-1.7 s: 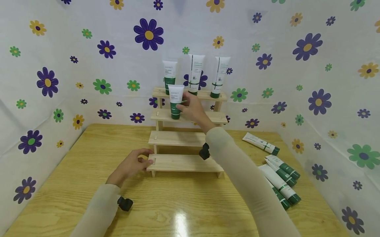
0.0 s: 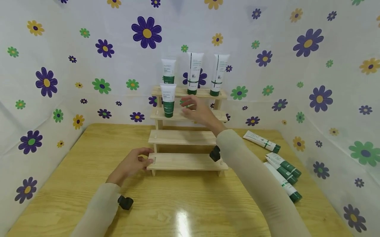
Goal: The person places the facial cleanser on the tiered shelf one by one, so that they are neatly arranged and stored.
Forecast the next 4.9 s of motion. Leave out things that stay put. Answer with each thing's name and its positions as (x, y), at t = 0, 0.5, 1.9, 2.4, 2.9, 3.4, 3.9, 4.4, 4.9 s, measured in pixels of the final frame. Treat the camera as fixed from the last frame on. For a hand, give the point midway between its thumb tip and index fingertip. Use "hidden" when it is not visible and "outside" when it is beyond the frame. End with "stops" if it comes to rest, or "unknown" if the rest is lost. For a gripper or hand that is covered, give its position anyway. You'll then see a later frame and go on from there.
short white and green cleanser tube: (284, 165) (284, 165) (284, 165) (284, 165) (284, 165) (281, 164) (274, 149) (268, 135) (256, 122)
right hand: (183, 105) (206, 109) (265, 137) (281, 151) (286, 161) (285, 163) unknown

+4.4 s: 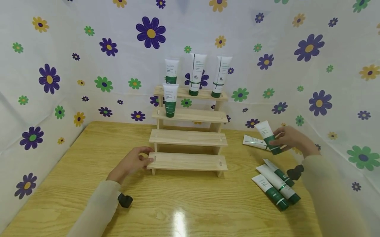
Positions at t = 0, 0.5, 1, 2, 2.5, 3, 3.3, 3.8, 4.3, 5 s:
short white and green cleanser tube: (268, 137) (257, 124) (241, 113) (206, 104) (199, 102) (195, 102) stops
right hand: (270, 139) (257, 127) (241, 117) (208, 107) (201, 106) (197, 105) (201, 105) (228, 123) (255, 148) (261, 153)

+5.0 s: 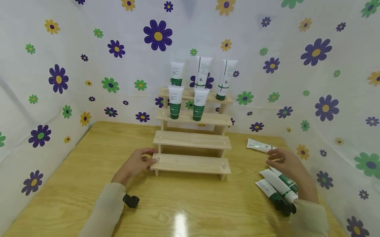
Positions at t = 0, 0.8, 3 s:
right hand: (266, 157) (268, 158) (279, 179)

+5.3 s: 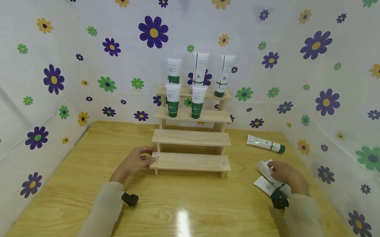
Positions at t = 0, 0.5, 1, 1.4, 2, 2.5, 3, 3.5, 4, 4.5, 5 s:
long white cleanser tube with green cap: (273, 176) (272, 176) (271, 175) (271, 164) (257, 135) (247, 114) (231, 102) (225, 100) (223, 100) stops

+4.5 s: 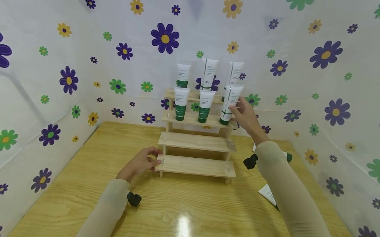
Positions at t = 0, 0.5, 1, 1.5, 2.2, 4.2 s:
right hand: (231, 101) (232, 102) (232, 102) (233, 108) (266, 145) (283, 179)

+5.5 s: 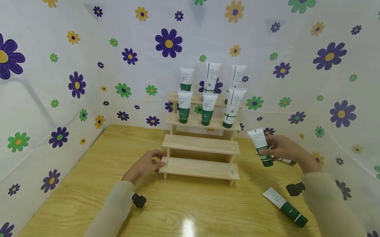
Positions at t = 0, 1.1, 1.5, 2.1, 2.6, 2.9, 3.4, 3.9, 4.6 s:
short white and green cleanser tube: (262, 147) (233, 137) (224, 137) (215, 136) (209, 131) (205, 131) (197, 130) (193, 130) (194, 130)
right hand: (259, 148) (230, 135) (222, 133) (212, 130) (209, 129) (204, 130) (198, 129) stops

